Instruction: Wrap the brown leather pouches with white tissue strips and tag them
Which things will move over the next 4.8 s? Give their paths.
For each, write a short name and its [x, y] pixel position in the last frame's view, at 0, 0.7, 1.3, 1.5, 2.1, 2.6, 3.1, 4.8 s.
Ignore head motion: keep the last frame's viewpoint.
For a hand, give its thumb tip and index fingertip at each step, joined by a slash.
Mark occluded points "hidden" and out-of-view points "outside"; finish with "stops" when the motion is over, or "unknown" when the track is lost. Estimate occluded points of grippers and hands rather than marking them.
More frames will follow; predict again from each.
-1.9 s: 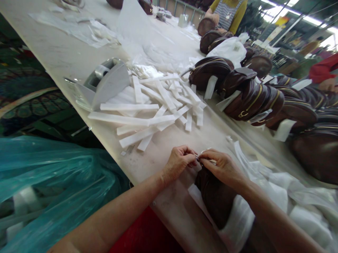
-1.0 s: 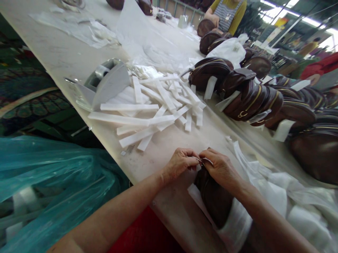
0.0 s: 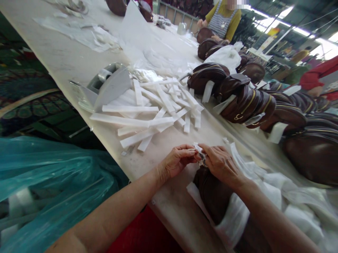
brown leather pouch: [221, 201] [221, 199] [222, 201] [222, 201] [221, 201] [217, 201] [216, 203] [252, 222]
small hang tag with string: [200, 150] [201, 149] [205, 156] [203, 154] [210, 154] [204, 154] [205, 156] hidden
left hand: [197, 153]/[197, 153] [192, 150]/[195, 146] [210, 164]/[207, 149] [206, 162]/[207, 148] [205, 162]/[205, 148] [199, 159]/[203, 146] [198, 160]/[204, 147] unknown
right hand: [205, 155]/[197, 150] [203, 153]/[200, 154] [212, 156]/[212, 163] [208, 156]/[204, 157] [209, 154]/[211, 152] [208, 157]/[206, 157] [202, 154]/[201, 152] [285, 246]/[268, 221]

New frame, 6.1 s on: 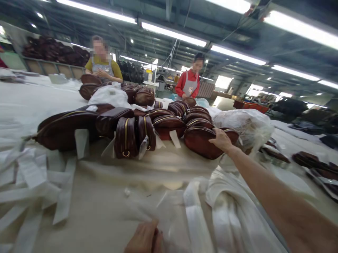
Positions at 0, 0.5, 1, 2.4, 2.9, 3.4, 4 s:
brown leather pouch: [203, 143] [200, 146] outside outside outside outside outside
right hand: [210, 140]/[211, 130] [214, 144]/[210, 144] unknown

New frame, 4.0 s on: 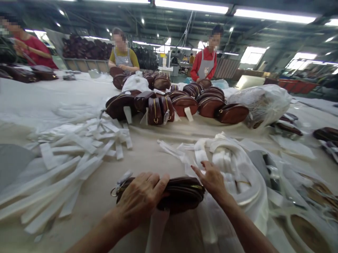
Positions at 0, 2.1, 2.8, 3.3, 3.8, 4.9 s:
brown leather pouch: [166, 195] [164, 195] [164, 187] [166, 188] [166, 189] hidden
white tissue strip: hidden hidden hidden hidden [69, 189] [61, 193]
left hand: [167, 190]/[169, 178] [156, 176]/[158, 160] [164, 172]/[162, 166] [164, 168]/[161, 167] [162, 157]/[159, 159] unknown

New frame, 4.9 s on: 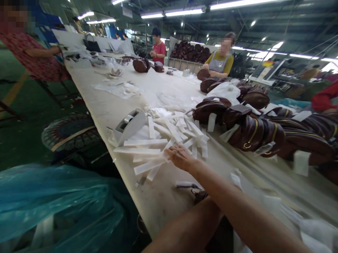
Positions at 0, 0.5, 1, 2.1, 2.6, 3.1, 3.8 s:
brown leather pouch: hidden [245, 250] outside [246, 252] outside outside outside
white tissue strip: [156, 162] [254, 159] [261, 210] [255, 203] [251, 225] [266, 239] [271, 246]
right hand: [171, 158]/[166, 157] [269, 183]/[259, 177] [266, 215]/[253, 208] [266, 214]/[262, 212] outside/[247, 245] outside/[253, 250] outside

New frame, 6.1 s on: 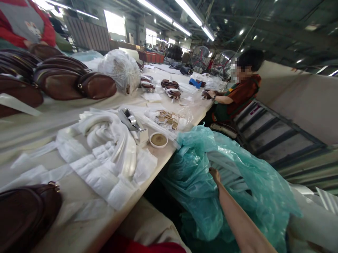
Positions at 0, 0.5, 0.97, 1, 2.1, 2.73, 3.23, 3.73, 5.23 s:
white tissue strip: hidden [225, 171] hidden hidden hidden outside outside hidden outside
right hand: [204, 165]/[205, 162] [228, 161]/[226, 160] unknown

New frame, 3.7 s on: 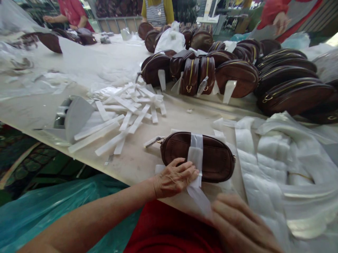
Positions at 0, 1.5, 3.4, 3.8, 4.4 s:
white tissue strip: [196, 149] [195, 142] [200, 147] [196, 147] [195, 145]
white tissue strip: [200, 199] [196, 159] [202, 167] [200, 166] [198, 163]
left hand: [190, 178]/[198, 173] [197, 170]/[198, 161] [198, 167]/[205, 158] [198, 169]/[202, 156] [200, 168]/[200, 155]
right hand: [222, 214]/[206, 210] [197, 141]/[194, 146] outside [251, 176]/[249, 177] [197, 139]/[196, 132]

